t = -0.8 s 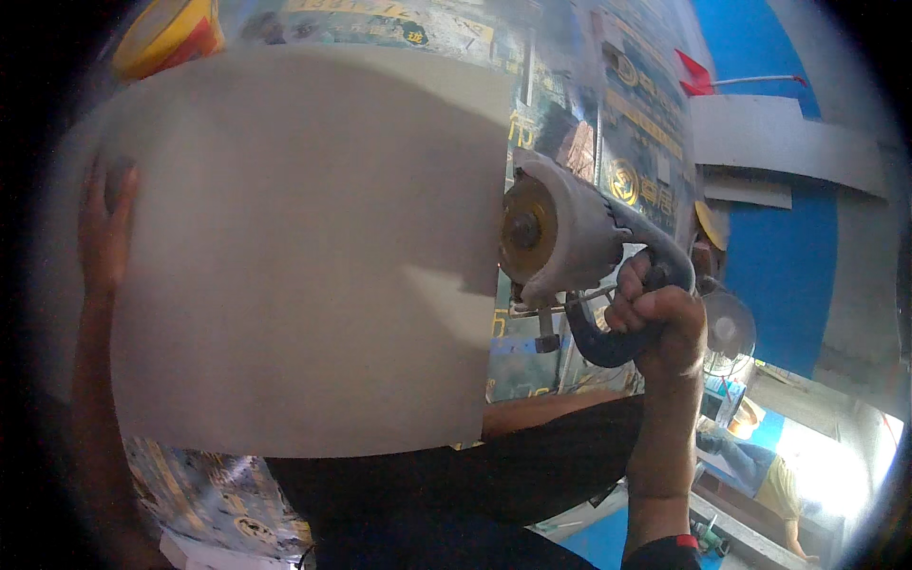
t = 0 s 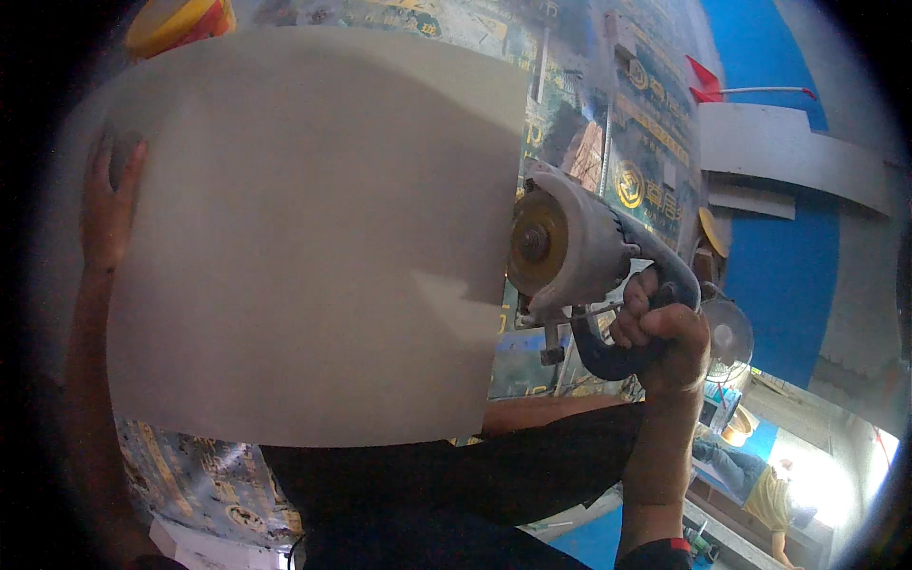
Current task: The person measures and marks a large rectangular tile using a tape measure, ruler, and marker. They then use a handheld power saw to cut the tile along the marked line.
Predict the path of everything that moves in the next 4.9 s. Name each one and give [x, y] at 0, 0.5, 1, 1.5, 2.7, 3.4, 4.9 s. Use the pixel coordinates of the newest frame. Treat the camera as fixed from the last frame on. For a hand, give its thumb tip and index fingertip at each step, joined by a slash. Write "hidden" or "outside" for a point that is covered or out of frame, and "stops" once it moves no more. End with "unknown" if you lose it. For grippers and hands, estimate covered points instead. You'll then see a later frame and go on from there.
handheld power saw: [589, 259] [586, 269] [584, 279] [582, 289] [575, 317] [573, 331] [568, 355]
right hand: [656, 312]/[649, 287] [655, 327]/[645, 296] [649, 336]/[646, 309] [654, 351]/[630, 284] [643, 378]/[638, 342] [640, 391]/[631, 352] [627, 412]/[622, 377]

